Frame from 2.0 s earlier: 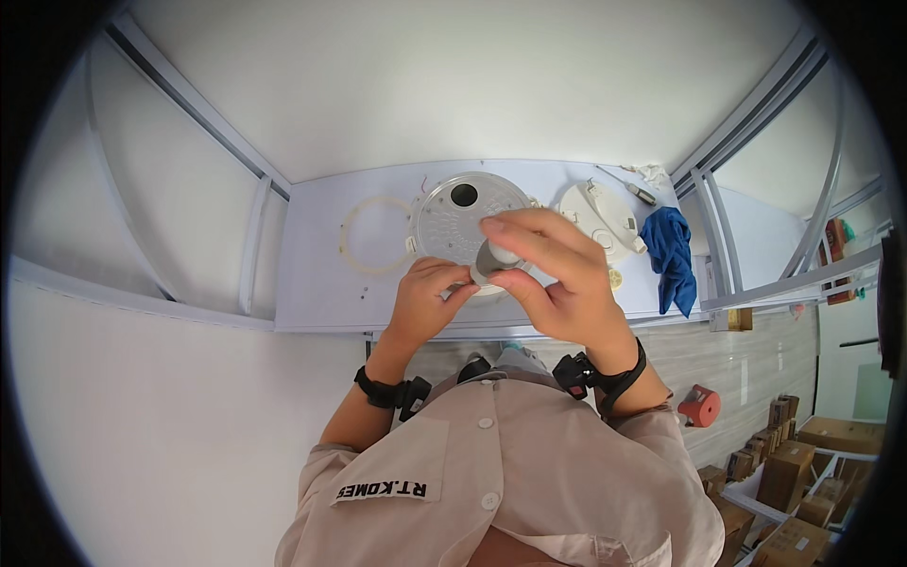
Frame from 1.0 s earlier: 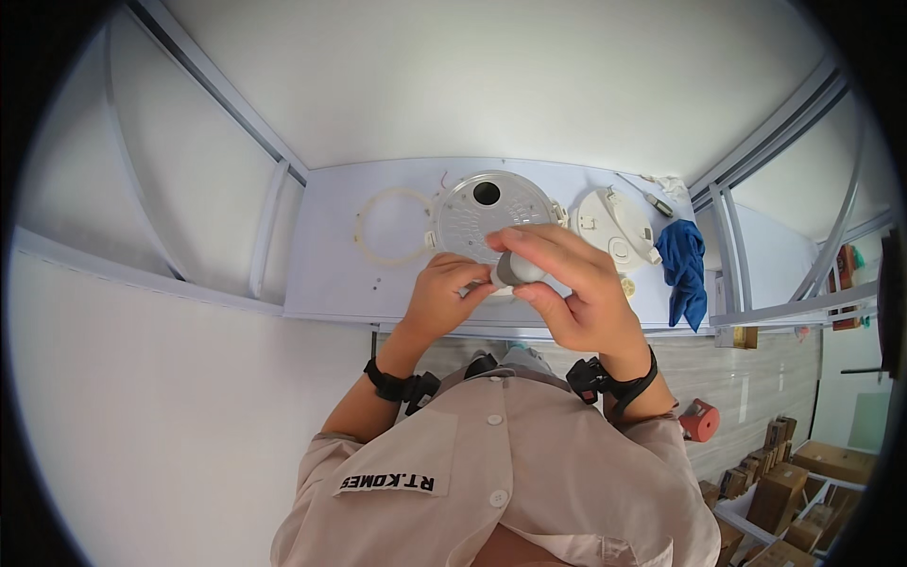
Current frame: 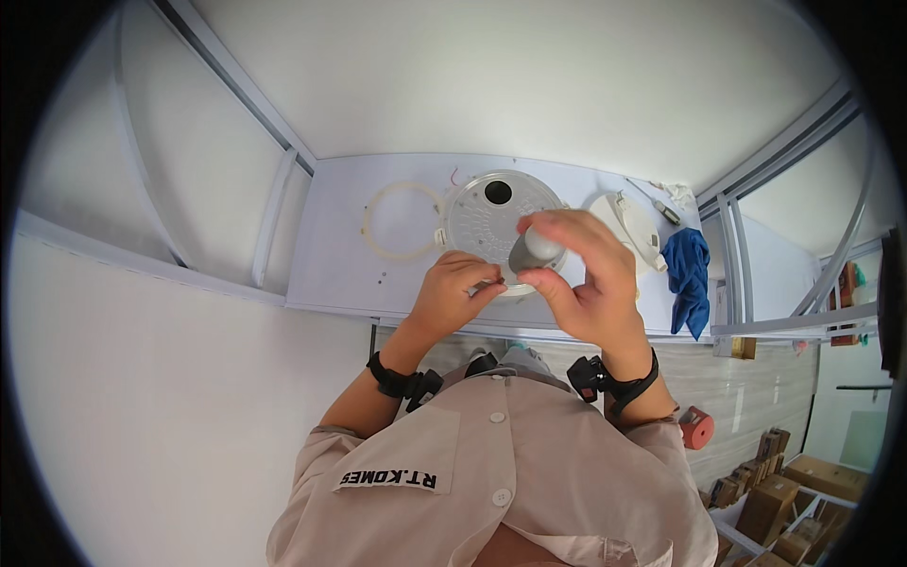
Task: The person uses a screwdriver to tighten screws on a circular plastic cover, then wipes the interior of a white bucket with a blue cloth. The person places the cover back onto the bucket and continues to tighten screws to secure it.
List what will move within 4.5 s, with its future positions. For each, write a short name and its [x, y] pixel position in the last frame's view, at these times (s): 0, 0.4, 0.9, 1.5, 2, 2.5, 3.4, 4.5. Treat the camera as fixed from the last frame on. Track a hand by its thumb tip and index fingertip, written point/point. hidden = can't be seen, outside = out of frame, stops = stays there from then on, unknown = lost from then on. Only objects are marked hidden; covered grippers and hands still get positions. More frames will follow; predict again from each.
gray-handled screwdriver: [533, 251] [534, 257] [567, 255] [658, 233] [665, 226] [675, 229] [670, 224] [606, 209]
round white cover with metal plate: [503, 228] [503, 228] [503, 228] [539, 230] [543, 235] [558, 231] [545, 230] [543, 228]
left hand: [501, 288]/[496, 276] [503, 288]/[498, 274] [517, 289]/[512, 279] [544, 290]/[540, 282] [532, 292]/[546, 285] [566, 280]/[571, 269] [488, 241]/[482, 236] [506, 271]/[505, 265]
right hand: [517, 279]/[528, 224] [509, 294]/[534, 222] [542, 283]/[572, 198] [647, 250]/[692, 182] [659, 240]/[695, 174] [669, 240]/[705, 180] [664, 236]/[700, 177] [592, 235]/[636, 155]

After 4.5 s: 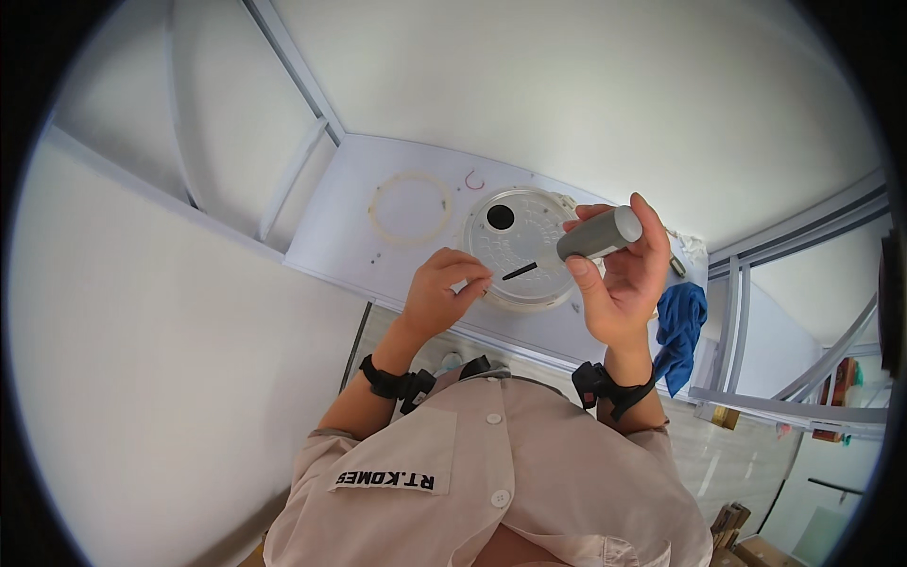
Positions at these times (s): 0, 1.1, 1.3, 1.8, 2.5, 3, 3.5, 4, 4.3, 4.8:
gray-handled screwdriver: [582, 241] [555, 232] [562, 234] [558, 232] [525, 216] [525, 217] [521, 213] [511, 222] [517, 230] [496, 227]
left hand: [487, 280]/[486, 274] [481, 281]/[478, 273] [483, 280]/[480, 263] [486, 282]/[485, 255] [472, 291]/[478, 252] [473, 290]/[479, 248] [475, 289]/[480, 246] [472, 291]/[478, 254] [478, 285]/[479, 257] [480, 277]/[478, 252]
right hand: [564, 264]/[627, 192] [541, 255]/[603, 186] [549, 253]/[615, 188] [539, 253]/[598, 183] [502, 236]/[551, 167] [502, 239]/[549, 169] [497, 232]/[547, 164] [485, 247]/[523, 184] [486, 250]/[531, 185] [496, 246]/[494, 183]

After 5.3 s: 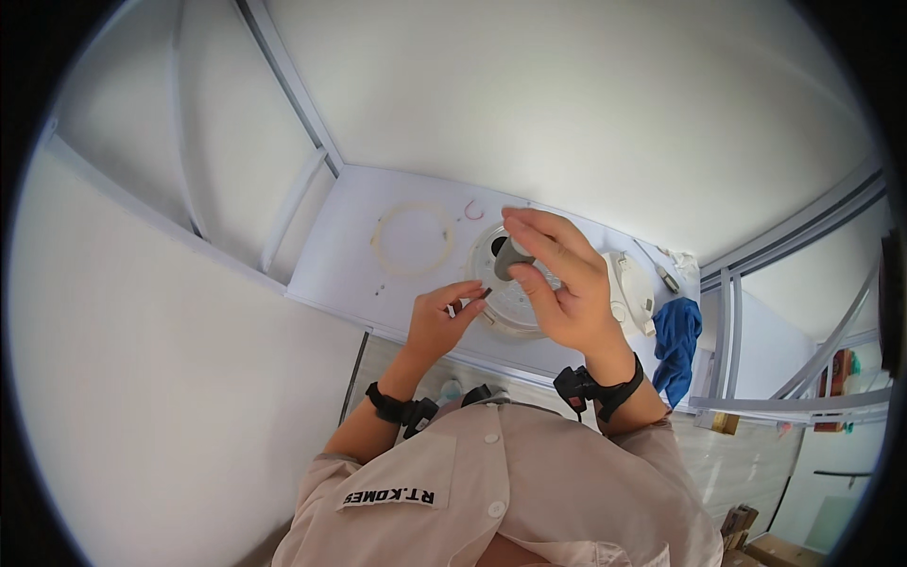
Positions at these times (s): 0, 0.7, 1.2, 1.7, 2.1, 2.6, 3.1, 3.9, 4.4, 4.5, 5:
gray-handled screwdriver: [512, 258] [517, 264] [489, 258] [484, 258] [493, 257] [476, 270] [477, 272] [469, 274] [477, 268] stops
right hand: [504, 276]/[502, 224] [499, 269]/[507, 228] [489, 262]/[506, 207] [480, 271]/[490, 220] [486, 270]/[496, 222] [467, 281]/[479, 233] [476, 285]/[479, 239] [475, 285]/[474, 241] [470, 281]/[478, 229] [474, 282]/[482, 231] [488, 270]/[478, 225]

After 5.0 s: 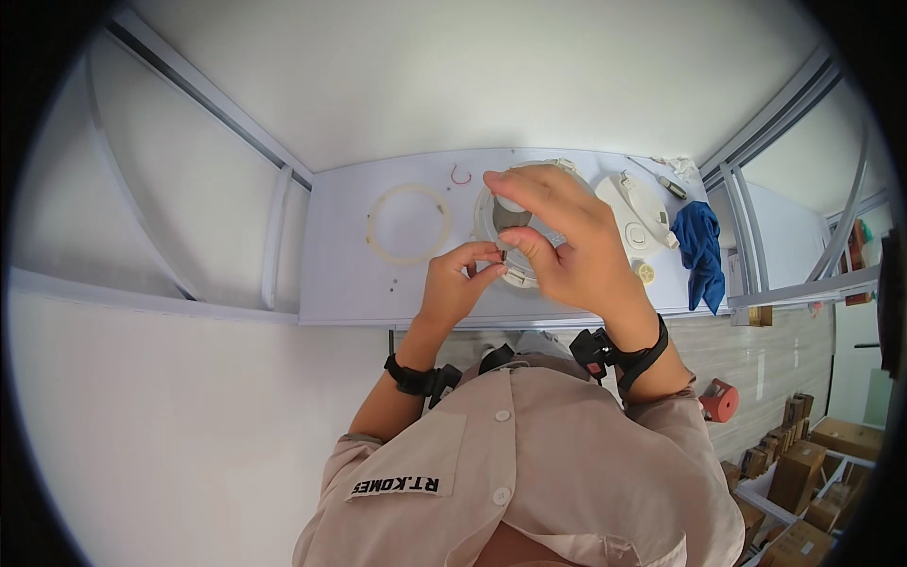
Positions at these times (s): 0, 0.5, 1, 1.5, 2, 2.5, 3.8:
gray-handled screwdriver: [510, 217] [536, 207] [612, 233] [626, 268] [626, 268] [626, 268] [609, 224]
round white cover with metal plate: [533, 224] [533, 224] [543, 219] [537, 218] [515, 218] [515, 208] [534, 200]
left hand: [504, 267]/[496, 248] [504, 268]/[503, 245] [502, 262]/[506, 251] [503, 269]/[505, 257] [485, 268]/[473, 235] [500, 263]/[485, 245] [538, 248]/[539, 245]
right hand: [508, 226]/[484, 181] [523, 226]/[515, 151] [597, 250]/[581, 208] [545, 282]/[546, 276] [569, 258]/[561, 253] [579, 233]/[573, 217] [592, 241]/[613, 170]

